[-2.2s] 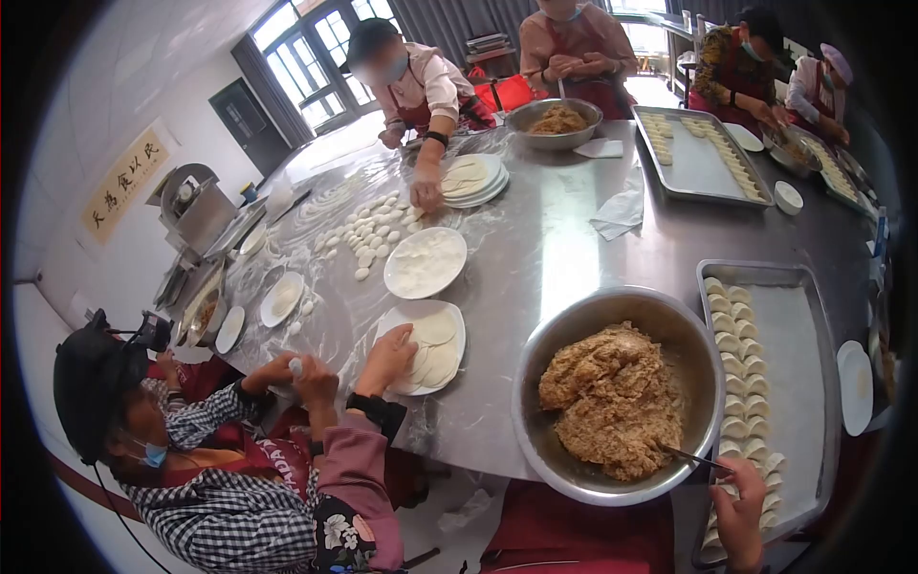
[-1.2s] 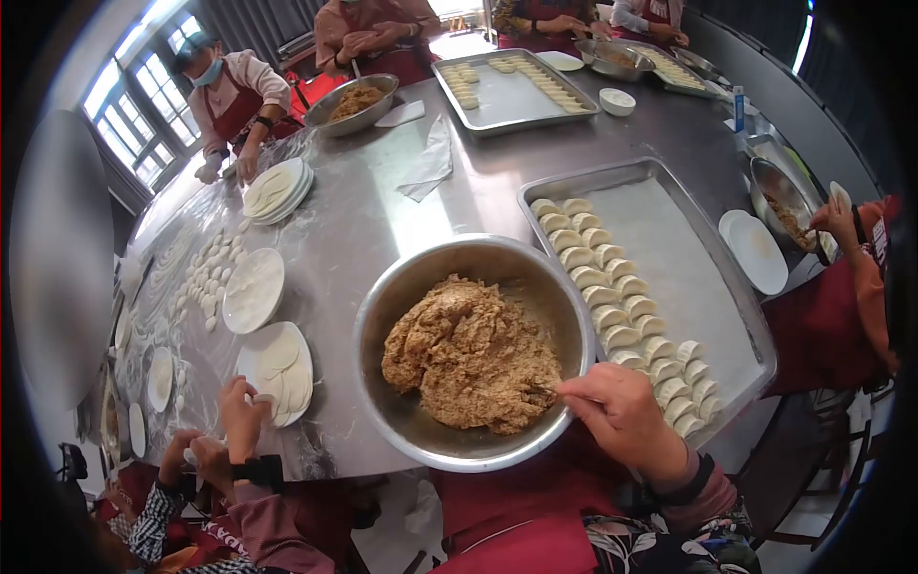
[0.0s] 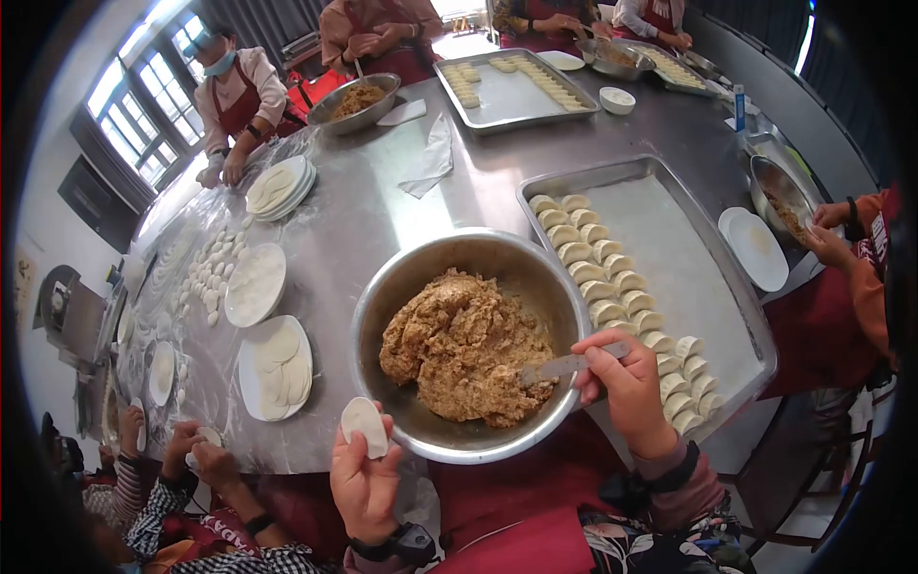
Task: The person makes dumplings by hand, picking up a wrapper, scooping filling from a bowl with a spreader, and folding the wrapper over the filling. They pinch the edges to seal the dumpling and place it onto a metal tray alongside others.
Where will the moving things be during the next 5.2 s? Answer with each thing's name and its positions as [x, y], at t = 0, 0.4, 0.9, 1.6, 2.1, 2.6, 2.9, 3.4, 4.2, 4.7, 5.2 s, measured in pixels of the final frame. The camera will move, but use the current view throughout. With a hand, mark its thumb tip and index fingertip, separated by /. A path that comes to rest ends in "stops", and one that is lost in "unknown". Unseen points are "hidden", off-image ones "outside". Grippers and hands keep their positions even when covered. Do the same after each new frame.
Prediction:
round dumpling wrapper: [364, 426] [435, 395] [341, 434] [432, 417] [450, 412] [427, 418] [440, 425] [444, 426] [379, 431] [504, 451] [522, 454]
flat metal filling spreader: [569, 364] [541, 362] [585, 342] [558, 381] [489, 429] [500, 406] [499, 419] [498, 425] [573, 391] [573, 380] [573, 380]
left hand: [349, 434]/[353, 407] [391, 405]/[425, 371] [297, 464]/[329, 424] [373, 432]/[419, 394] [389, 427]/[439, 384] [364, 427]/[421, 388] [375, 428]/[428, 394] [383, 431]/[434, 396] [320, 446]/[360, 411] [443, 441]/[494, 414] [532, 471]/[528, 425]
right hand: [593, 351]/[578, 349] [600, 366]/[580, 355] [624, 344]/[611, 332] [606, 386]/[588, 375] [538, 480]/[518, 474] [581, 417]/[564, 407] [568, 401]/[548, 396] [569, 409]/[550, 403] [605, 389]/[594, 385] [560, 463]/[555, 457] [535, 462]/[539, 456]

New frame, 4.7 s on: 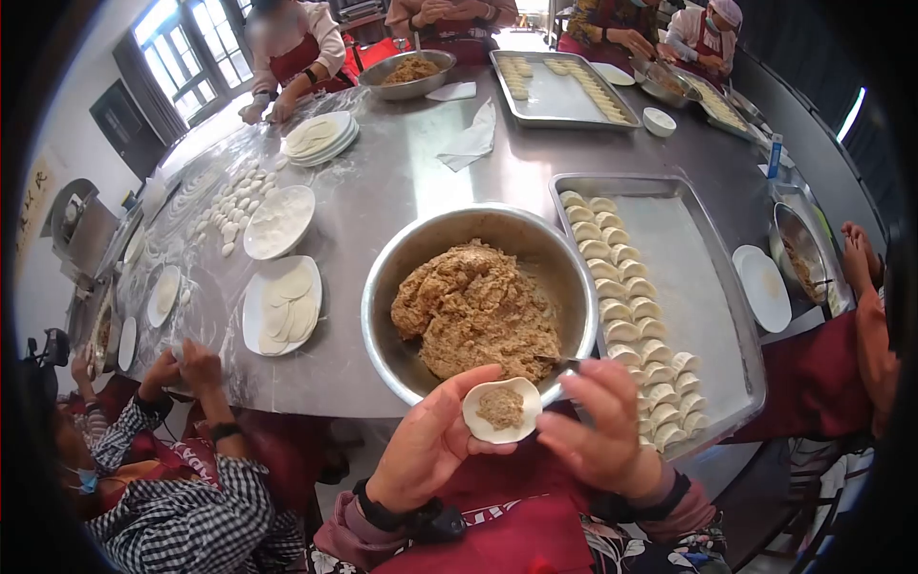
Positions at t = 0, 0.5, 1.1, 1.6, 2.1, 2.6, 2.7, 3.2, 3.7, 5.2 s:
left hand: [448, 385]/[498, 373] [525, 435]/[527, 391] [513, 428]/[521, 391] [500, 429]/[500, 387] [503, 431]/[503, 391] [501, 432]/[506, 400] [502, 429]/[505, 395] [502, 430]/[511, 404] [494, 429]/[495, 390] [484, 426]/[464, 370]
right hand: [553, 433]/[551, 421] [528, 428]/[534, 421] [563, 395]/[567, 378] [524, 421]/[532, 406] [522, 423]/[536, 396] [530, 416]/[536, 405] [527, 419]/[530, 407] [516, 429]/[526, 416] [514, 427]/[522, 420] [511, 420]/[520, 409]

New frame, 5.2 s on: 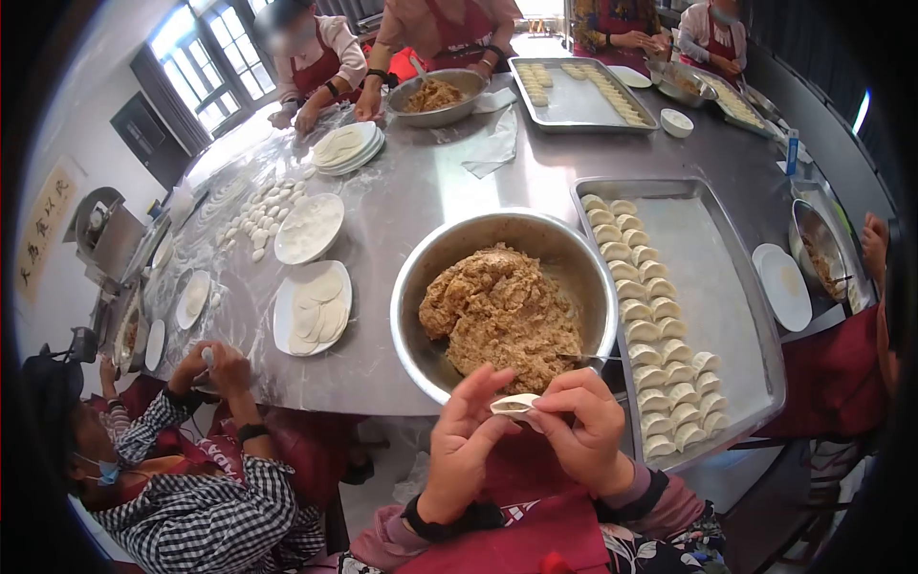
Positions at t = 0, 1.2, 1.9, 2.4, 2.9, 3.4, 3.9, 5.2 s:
round dumpling wrapper: [516, 408] [508, 413] [507, 410] [516, 414] [528, 423] [525, 430] [518, 428] [528, 439]
left hand: [506, 418]/[487, 365] [506, 420]/[511, 384] [505, 421]/[500, 379] [514, 426]/[491, 371] [524, 434]/[511, 383] [525, 436]/[521, 412] [527, 439]/[520, 409] [492, 427]/[537, 396]
right hand: [531, 412]/[540, 402] [513, 415]/[518, 406] [514, 411]/[513, 403] [509, 424]/[508, 381] [514, 442]/[504, 403] [519, 440]/[513, 418] [525, 436]/[517, 421] [535, 437]/[528, 424]

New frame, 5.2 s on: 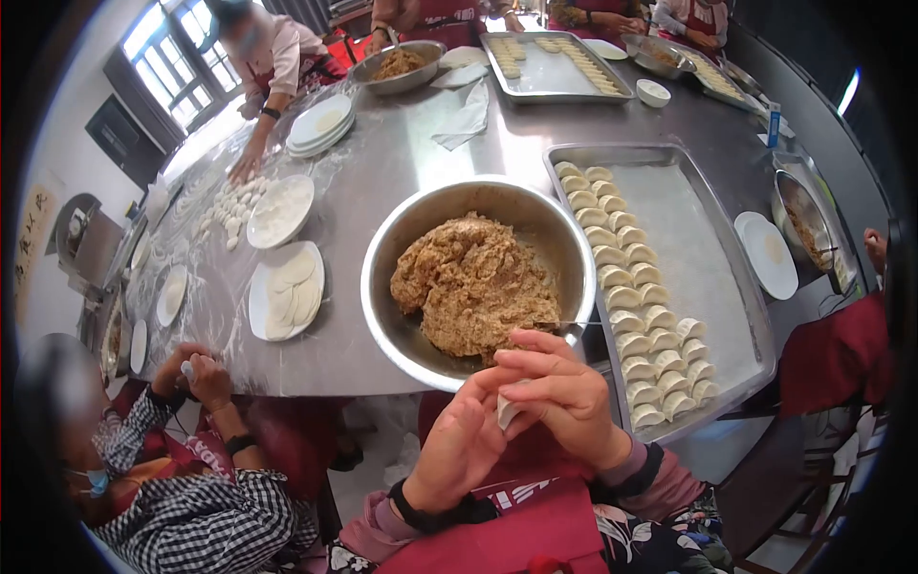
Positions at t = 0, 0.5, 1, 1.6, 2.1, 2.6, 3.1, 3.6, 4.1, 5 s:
round dumpling wrapper: [506, 410] [497, 418] hidden hidden [506, 418] [521, 406] [518, 399] [521, 401] [517, 407] [574, 409]
left hand: [465, 399]/[513, 365] [479, 385]/[530, 379] [491, 394]/[529, 395] [490, 388]/[536, 389] [478, 385]/[533, 374] [462, 380]/[521, 356] [454, 375]/[516, 361] [450, 373]/[514, 361] [459, 372]/[515, 354] [543, 371]/[594, 368]
right hand: [514, 409]/[505, 395] [509, 421]/[499, 406] [503, 429]/[492, 422] [505, 434]/[501, 419] [520, 415]/[511, 402] [525, 413]/[516, 382] [522, 402]/[518, 377] [521, 411]/[521, 371] [513, 415]/[510, 382] [570, 420]/[571, 407]

